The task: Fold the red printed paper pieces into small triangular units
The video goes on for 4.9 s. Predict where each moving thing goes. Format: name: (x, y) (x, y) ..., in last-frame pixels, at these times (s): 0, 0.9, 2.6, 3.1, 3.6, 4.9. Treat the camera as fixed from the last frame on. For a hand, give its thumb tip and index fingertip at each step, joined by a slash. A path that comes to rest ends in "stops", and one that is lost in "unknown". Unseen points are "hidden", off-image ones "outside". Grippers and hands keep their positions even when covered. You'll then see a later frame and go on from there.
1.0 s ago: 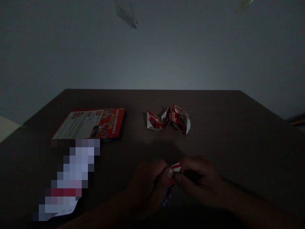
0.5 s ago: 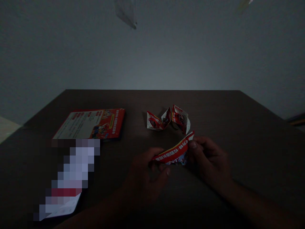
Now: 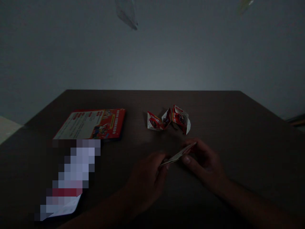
red and white folded flyer paper: (177, 155) (176, 156) (179, 162) (182, 167) (182, 169) (180, 159)
left hand: (168, 166)/(172, 162) (171, 168)/(172, 150) (169, 168)/(172, 149) (174, 175)/(175, 153) (179, 185)/(176, 156) (165, 161)/(171, 162)
right hand: (182, 157)/(183, 149) (177, 166)/(177, 143) (183, 162)/(177, 171) (184, 169)/(174, 170) unknown

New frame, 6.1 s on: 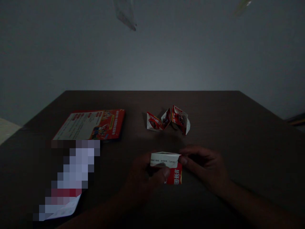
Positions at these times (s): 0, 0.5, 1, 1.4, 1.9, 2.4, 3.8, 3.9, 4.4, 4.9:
red and white folded flyer paper: (166, 168) (165, 178) (164, 178) (164, 178) (164, 178) (164, 175) (164, 158) (165, 153) (166, 150) (166, 153)
left hand: (167, 168)/(170, 163) (173, 171)/(168, 177) (172, 171)/(167, 176) (173, 171)/(166, 177) (178, 190)/(168, 178) (177, 184)/(168, 175) (172, 170)/(166, 158) (168, 162)/(162, 153) (173, 167)/(170, 173) (175, 171)/(176, 179)
right hand: (180, 160)/(179, 156) (181, 169)/(176, 164) (181, 170)/(177, 163) (179, 170)/(176, 164) (179, 169)/(177, 165) (179, 171)/(176, 161) (181, 155)/(184, 162) (179, 157)/(183, 165) (177, 163)/(178, 173) (176, 170)/(176, 181)

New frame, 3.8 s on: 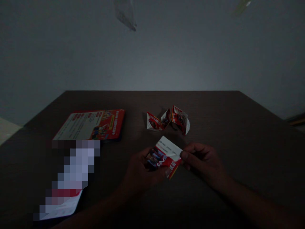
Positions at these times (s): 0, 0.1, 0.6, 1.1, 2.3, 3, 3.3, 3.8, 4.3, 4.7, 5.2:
red and white folded flyer paper: (164, 157) (165, 152) (165, 149) (165, 152) (169, 153) (168, 160) (168, 161) (166, 168) (167, 167) (166, 171) (165, 170)
left hand: (171, 169)/(166, 158) (167, 161)/(162, 152) (172, 165)/(170, 172) (174, 169)/(175, 178) (164, 159)/(156, 184) (166, 163)/(168, 179) (165, 163)/(170, 172) (171, 162)/(174, 172) unknown
right hand: (180, 154)/(183, 161) (178, 156)/(182, 164) (176, 162)/(178, 172) (175, 168)/(175, 179) (178, 169)/(179, 179) (179, 176)/(185, 185) (181, 176)/(188, 185) (181, 179)/(187, 189) (183, 179)/(186, 187) (180, 182)/(187, 190) (180, 181)/(189, 189)

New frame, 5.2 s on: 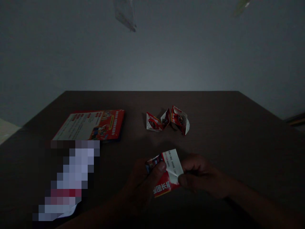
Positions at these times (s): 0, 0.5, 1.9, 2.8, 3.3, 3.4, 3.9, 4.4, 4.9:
red and white folded flyer paper: (164, 172) (165, 171) (169, 162) (171, 186) (169, 184) (168, 183) (167, 184) (171, 180) (171, 177)
left hand: (162, 163)/(162, 168) (172, 173)/(170, 176) (153, 158)/(156, 172) (173, 169)/(170, 184) (165, 165)/(167, 175) (164, 164)/(166, 178) (170, 172)/(170, 173) (163, 164)/(164, 168) (160, 159)/(158, 165)
right hand: (179, 184)/(188, 193) (179, 183)/(179, 191) (184, 161)/(192, 176) (178, 169)/(184, 178) (179, 169)/(184, 179) (179, 168)/(184, 179) (179, 173)/(184, 182) (181, 166)/(187, 177) (182, 162)/(189, 174)

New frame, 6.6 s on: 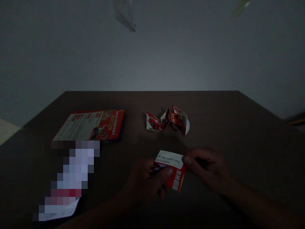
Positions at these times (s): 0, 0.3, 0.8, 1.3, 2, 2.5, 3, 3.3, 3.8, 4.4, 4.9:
red and white folded flyer paper: (169, 170) (166, 167) (167, 157) (167, 159) (167, 158) (166, 160) (169, 151) (166, 155) (176, 168) (175, 166) (172, 163)
left hand: (174, 170)/(175, 176) (170, 167)/(170, 169) (172, 163)/(175, 176) (162, 157)/(162, 182) (169, 165)/(167, 182) (168, 166)/(171, 179) (168, 166)/(159, 148) (170, 172)/(156, 136) (177, 191)/(172, 148) (177, 187)/(179, 163) (170, 174)/(175, 171)
right hand: (184, 160)/(188, 172) (183, 163)/(192, 176) (182, 169)/(192, 179) (182, 172)/(194, 181) (182, 171)/(191, 182) (180, 174)/(181, 185) (181, 164)/(189, 179) (178, 165)/(187, 180) (179, 156)/(181, 171) (177, 155)/(180, 168) (175, 155)/(177, 168)

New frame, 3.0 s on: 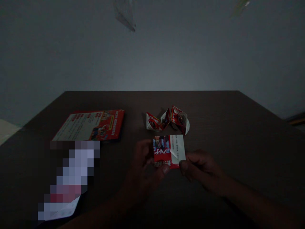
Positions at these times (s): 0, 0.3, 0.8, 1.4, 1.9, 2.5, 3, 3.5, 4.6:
red and white folded flyer paper: (169, 151) (165, 156) (176, 168) (175, 166) (171, 163) (164, 161) (163, 161) (165, 165) (167, 167)
left hand: (167, 166)/(159, 148) (170, 172)/(156, 137) (177, 191)/(172, 148) (177, 187)/(178, 164) (169, 174)/(175, 171) (161, 169)/(166, 168) (155, 167)/(157, 168) (157, 164)/(159, 161) (157, 160)/(158, 160)
right hand: (181, 164)/(189, 179) (178, 166)/(187, 181) (179, 157)/(181, 171) (177, 155)/(180, 168) (174, 155)/(177, 168) (176, 170)/(170, 166) (175, 165)/(172, 167) (175, 160)/(174, 163) (175, 157)/(175, 161)

